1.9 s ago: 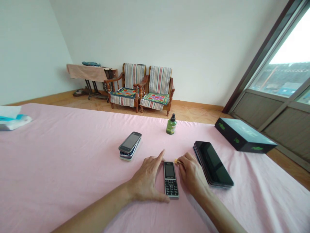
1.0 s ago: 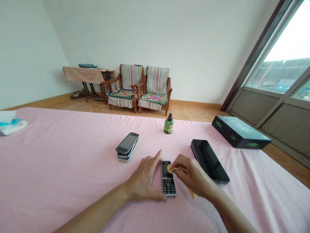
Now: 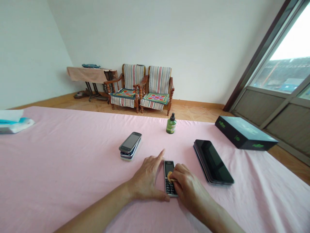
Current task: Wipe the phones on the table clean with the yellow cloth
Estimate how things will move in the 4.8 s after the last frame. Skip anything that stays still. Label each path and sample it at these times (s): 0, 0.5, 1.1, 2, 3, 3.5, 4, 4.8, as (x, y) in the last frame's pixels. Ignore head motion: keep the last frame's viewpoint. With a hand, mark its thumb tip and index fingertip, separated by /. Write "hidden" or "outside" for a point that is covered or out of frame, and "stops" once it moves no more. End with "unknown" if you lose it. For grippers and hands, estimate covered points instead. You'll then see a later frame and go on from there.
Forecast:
yellow cloth: (170, 176) (169, 178) (163, 176) (171, 178) (174, 179) (175, 184) (174, 185) (174, 181)
right hand: (177, 181)/(172, 188) (173, 176)/(170, 182) (168, 176)/(164, 183) (178, 182)/(174, 187) (182, 182)/(178, 189) (186, 187)/(177, 194) (185, 186)/(175, 193) (180, 183)/(176, 191)

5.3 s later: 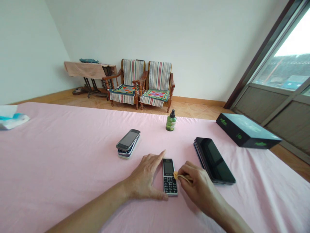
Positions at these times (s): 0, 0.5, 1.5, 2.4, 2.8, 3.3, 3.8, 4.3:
yellow cloth: (177, 176) (167, 176) (165, 181) (161, 180) (168, 173) (164, 182) (165, 183) (164, 188)
right hand: (183, 179)/(179, 184) (173, 180)/(171, 188) (171, 185)/(169, 194) (168, 182)/(165, 192) (175, 177)/(170, 182) (172, 190)/(168, 199) (172, 190)/(169, 200) (171, 189)/(166, 199)

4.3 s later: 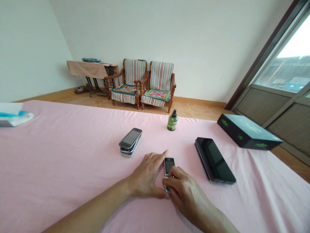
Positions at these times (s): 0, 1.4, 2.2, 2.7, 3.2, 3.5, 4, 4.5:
yellow cloth: (166, 186) (171, 171) (170, 171) (169, 171) (170, 175) (172, 172) (172, 175) (168, 176)
left hand: (168, 197)/(170, 150) (170, 195)/(163, 143) (168, 199)/(169, 154) (169, 196)/(169, 157) stops
right hand: (173, 187)/(168, 196) (174, 174)/(169, 172) (175, 174)/(170, 178) (175, 179)/(170, 185) (175, 178)/(171, 186) (177, 174)/(173, 181) (175, 177)/(174, 186) (174, 177)/(171, 186)

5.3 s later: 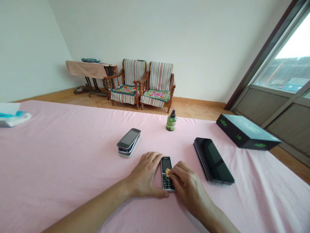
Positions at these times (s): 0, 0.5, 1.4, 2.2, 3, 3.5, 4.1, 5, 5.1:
yellow cloth: (168, 173) (169, 172) (169, 176) (166, 178) (166, 178) (168, 174) (173, 179) (164, 178) (163, 179)
right hand: (174, 175)/(170, 181) (174, 178)/(171, 185) (176, 179)/(171, 184) (172, 181)/(170, 190) (172, 180)/(167, 188) (172, 179)/(170, 188) (179, 183)/(174, 188) (169, 181)/(167, 192) (168, 181)/(165, 191)

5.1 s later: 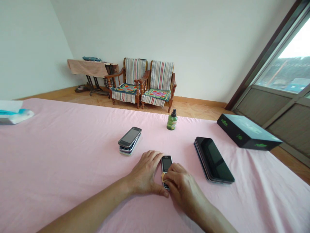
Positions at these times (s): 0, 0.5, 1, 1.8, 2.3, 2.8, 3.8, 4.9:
yellow cloth: (164, 177) (171, 178) (179, 175) (172, 175) (176, 179) (174, 180) (167, 179) (173, 179)
right hand: (169, 179)/(166, 189) (176, 180)/(173, 189) (181, 176)/(176, 180) (178, 178)/(174, 182) (181, 180)/(179, 188) (182, 183)/(174, 188) (172, 182)/(169, 191) (180, 183)/(174, 189)

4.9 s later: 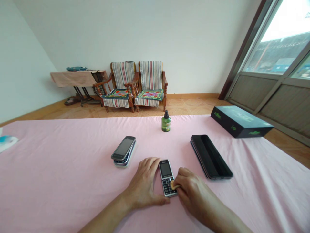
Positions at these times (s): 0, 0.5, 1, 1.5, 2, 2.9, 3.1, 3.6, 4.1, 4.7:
yellow cloth: (173, 185) (167, 187) (175, 182) (174, 188) (167, 189) (162, 190) (168, 188) (179, 180) (175, 187) (168, 189)
left hand: (168, 207)/(165, 160) (168, 205)/(165, 161) (171, 208)/(164, 160) (172, 208)/(165, 160) (173, 208)/(165, 160) (166, 200)/(166, 160) (167, 203)/(165, 161) (171, 207)/(164, 159) (172, 205)/(164, 157) (172, 203)/(165, 159)
right hand: (181, 188)/(176, 196) (174, 191)/(171, 201) (183, 185)/(177, 189) (181, 189)/(177, 198) (173, 190)/(171, 199) (168, 193)/(167, 204) (174, 191)/(172, 202) (184, 182)/(181, 189) (181, 189)/(178, 198) (172, 190)/(171, 202)

